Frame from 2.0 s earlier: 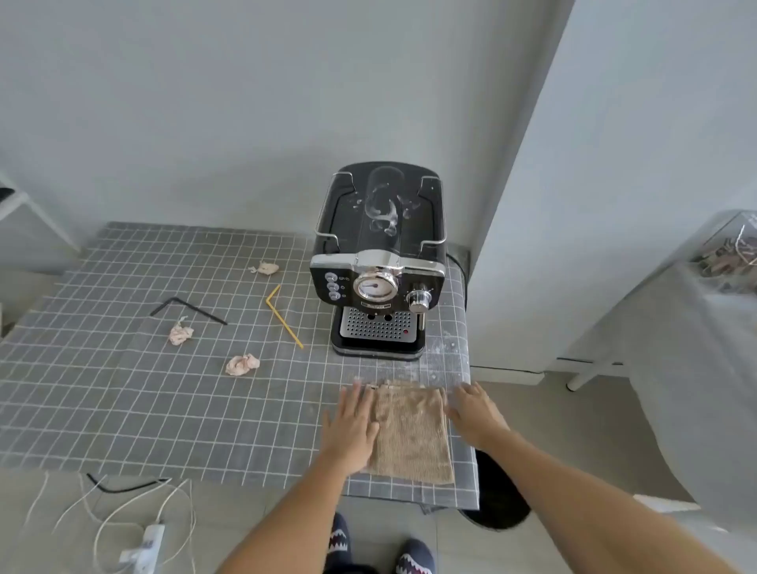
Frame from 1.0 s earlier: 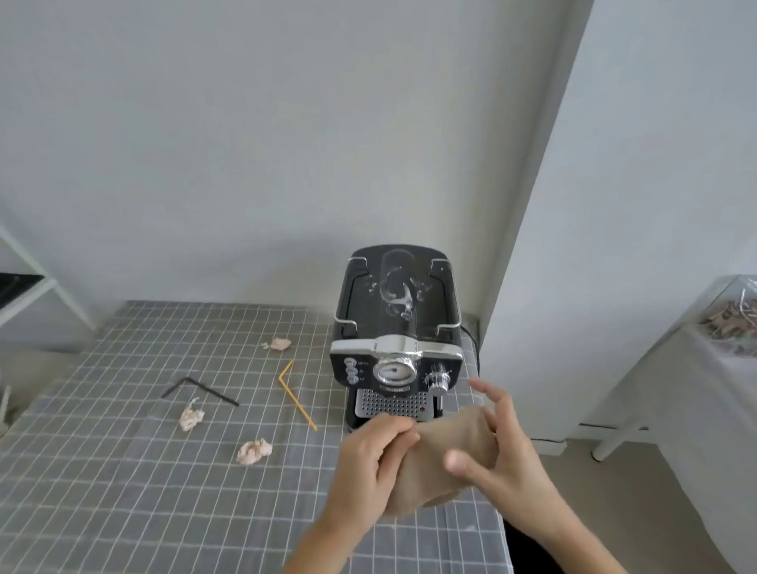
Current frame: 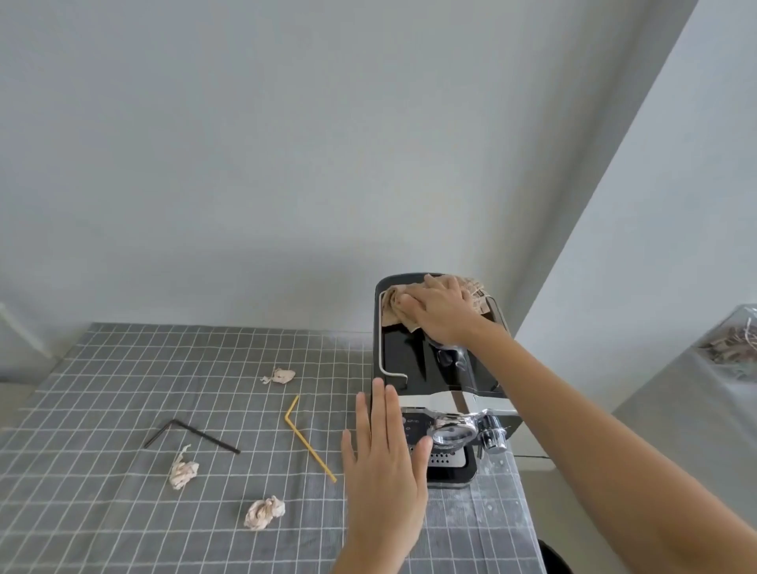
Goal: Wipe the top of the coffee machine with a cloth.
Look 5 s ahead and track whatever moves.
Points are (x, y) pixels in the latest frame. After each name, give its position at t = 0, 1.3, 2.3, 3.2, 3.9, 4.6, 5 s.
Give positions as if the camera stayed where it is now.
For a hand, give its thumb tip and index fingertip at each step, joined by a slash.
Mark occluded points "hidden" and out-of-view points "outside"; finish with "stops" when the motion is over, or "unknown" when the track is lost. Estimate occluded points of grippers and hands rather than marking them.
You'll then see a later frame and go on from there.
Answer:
beige cloth: (432, 301) (465, 349) (480, 355) (436, 307) (491, 340) (468, 327) (484, 343)
left hand: (424, 434)/(390, 390) (439, 441)/(388, 394) (449, 448)/(389, 393) (450, 449)/(388, 390) (439, 466)/(387, 384) (435, 475)/(389, 387) (442, 475)/(389, 385)
right hand: (402, 296)/(401, 310) (438, 338)/(456, 356) (447, 361)/(450, 312) (425, 306)/(419, 293) (498, 352)/(473, 321) (461, 339)/(453, 313) (473, 329)/(483, 322)

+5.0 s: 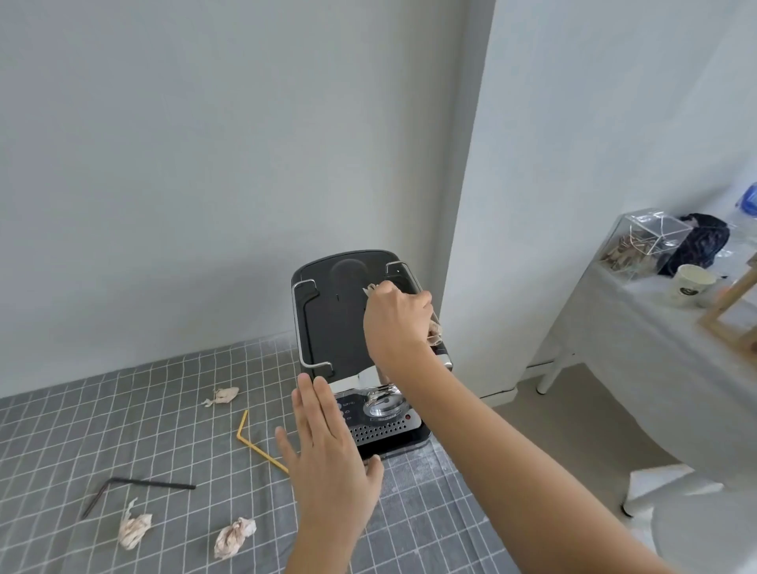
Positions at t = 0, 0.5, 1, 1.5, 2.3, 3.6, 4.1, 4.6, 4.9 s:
beige cloth: (400, 311) (381, 298) (363, 336) (371, 305) (375, 311) (350, 293) (410, 266) (427, 292) (441, 250)
left hand: (386, 447)/(311, 380) (381, 457)/(314, 381) (380, 460)/(314, 383) (379, 455)/(314, 379) (381, 477)/(320, 387) (341, 333)/(305, 308) (368, 323)/(348, 298) (366, 324)/(348, 297) (365, 324)/(341, 295)
right hand: (386, 301)/(395, 292) (387, 297)/(380, 279) (379, 360)/(364, 339) (365, 323)/(369, 299) (377, 347)/(375, 328) (340, 307)/(346, 313) (394, 246)/(409, 272) (430, 277)/(442, 292) (437, 218)/(428, 214)

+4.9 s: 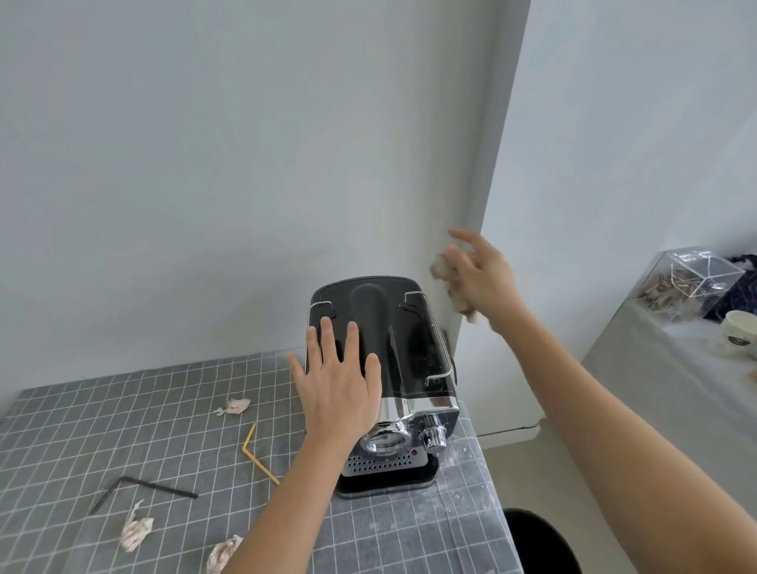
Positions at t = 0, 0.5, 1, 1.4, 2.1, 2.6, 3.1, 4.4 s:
beige cloth: (454, 282) (385, 326) (386, 313) (432, 325) (417, 344) (469, 394) (463, 419) (376, 370)
left hand: (370, 352)/(351, 319) (359, 353)/(323, 329) (359, 352)/(329, 330) (357, 352)/(326, 329) (358, 354)/(326, 332) (358, 353)/(327, 333) (357, 352)/(326, 335) (334, 373)/(309, 344)
right hand: (451, 249)/(443, 245) (390, 343)/(391, 331) (379, 333)/(386, 327) (431, 289)/(430, 308) (419, 359)/(415, 363) (459, 396)/(445, 382) (476, 426)/(448, 413) (373, 376)/(372, 357)

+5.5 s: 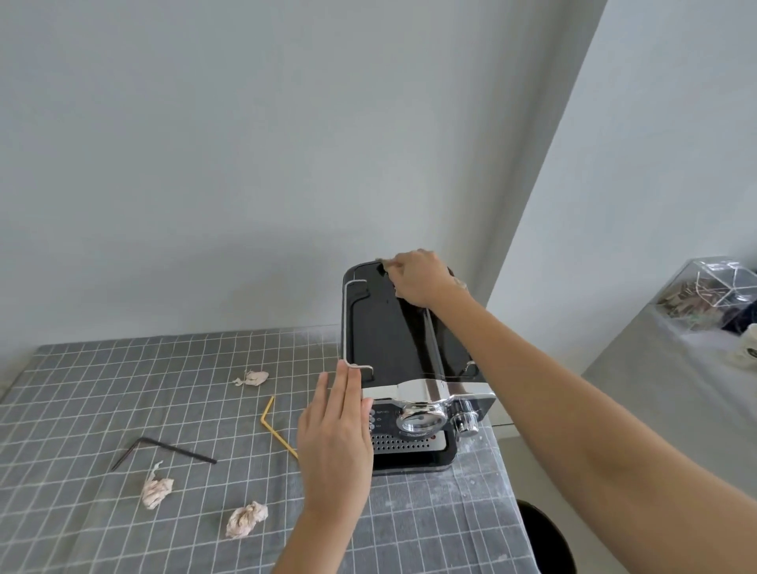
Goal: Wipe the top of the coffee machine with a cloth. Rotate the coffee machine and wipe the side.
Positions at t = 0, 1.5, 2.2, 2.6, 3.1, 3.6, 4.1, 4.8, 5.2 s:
beige cloth: (432, 282) (462, 492) (490, 563) (490, 563) (490, 563) (490, 563) (490, 563) (494, 569) (512, 531)
black coffee machine: (410, 366) (410, 366) (410, 366) (416, 361) (406, 344) (423, 363) (425, 377) (444, 385) (444, 385)
left hand: (365, 398)/(355, 375) (366, 397)/(353, 368) (343, 306)/(351, 319) (348, 313)/(350, 321) (359, 262)/(367, 270) (412, 264)/(408, 275) (416, 276)/(412, 270) (493, 377)/(508, 345) (493, 378)/(508, 346)
right hand: (395, 268)/(392, 280) (467, 498)/(440, 479) (503, 307)/(499, 324) (471, 308)/(476, 322) (463, 321)/(473, 338) (423, 357)/(422, 372) (424, 393)/(412, 401) (491, 533)/(485, 545) (529, 495)/(519, 504)

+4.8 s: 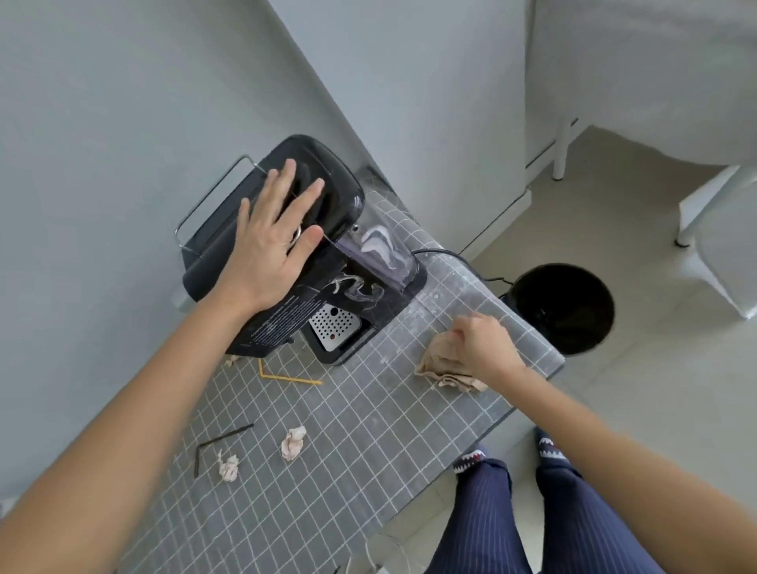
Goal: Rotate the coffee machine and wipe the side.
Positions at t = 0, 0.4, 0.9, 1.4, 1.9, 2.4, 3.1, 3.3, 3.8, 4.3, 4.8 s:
beige cloth: (452, 361) (408, 338) (413, 344) (371, 243) (390, 240) (395, 282) (453, 332) (442, 331) (444, 334) (334, 263) (384, 304)
left hand: (318, 225)/(318, 181) (314, 227)/(316, 183) (318, 230)/(327, 184) (320, 235)/(337, 197) stops
right hand: (455, 332)/(457, 343) (437, 290)/(436, 302) (419, 349)/(422, 339) (389, 231)/(408, 194) (398, 239)/(401, 219) (413, 256)/(409, 252) (488, 328)/(476, 323) (436, 322)/(463, 298) (447, 322)/(441, 305) (318, 270)/(350, 246) (386, 304)/(410, 294)

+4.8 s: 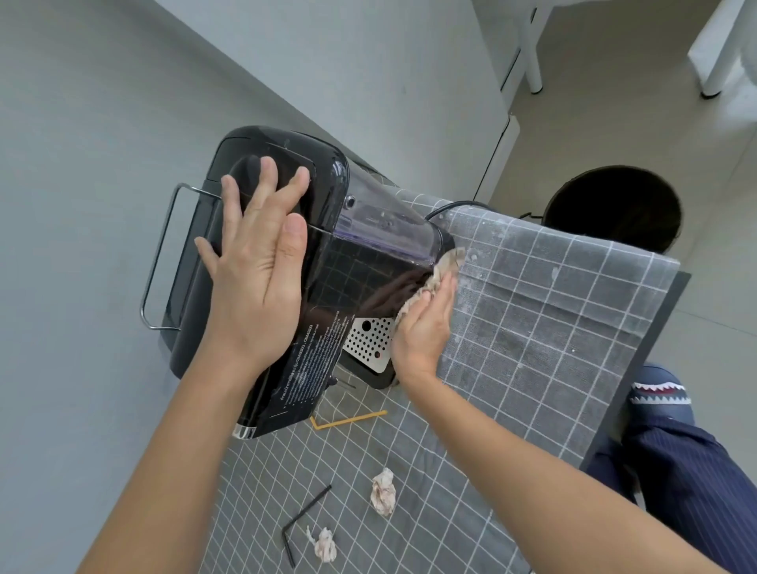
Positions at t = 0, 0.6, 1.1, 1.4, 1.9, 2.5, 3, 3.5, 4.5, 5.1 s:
beige cloth: (426, 290) (402, 353) (492, 329) (485, 311) (433, 304) (454, 265) (393, 230) (399, 266) (430, 278) (436, 256)
right hand: (426, 291)/(447, 268) (416, 309)/(405, 284) (499, 294)/(498, 262) (500, 351)/(471, 313) (441, 289)/(431, 273) (472, 237)/(466, 195) (389, 170)/(368, 195) (406, 247)/(412, 220) (429, 258)/(434, 236) (438, 227)/(428, 223)

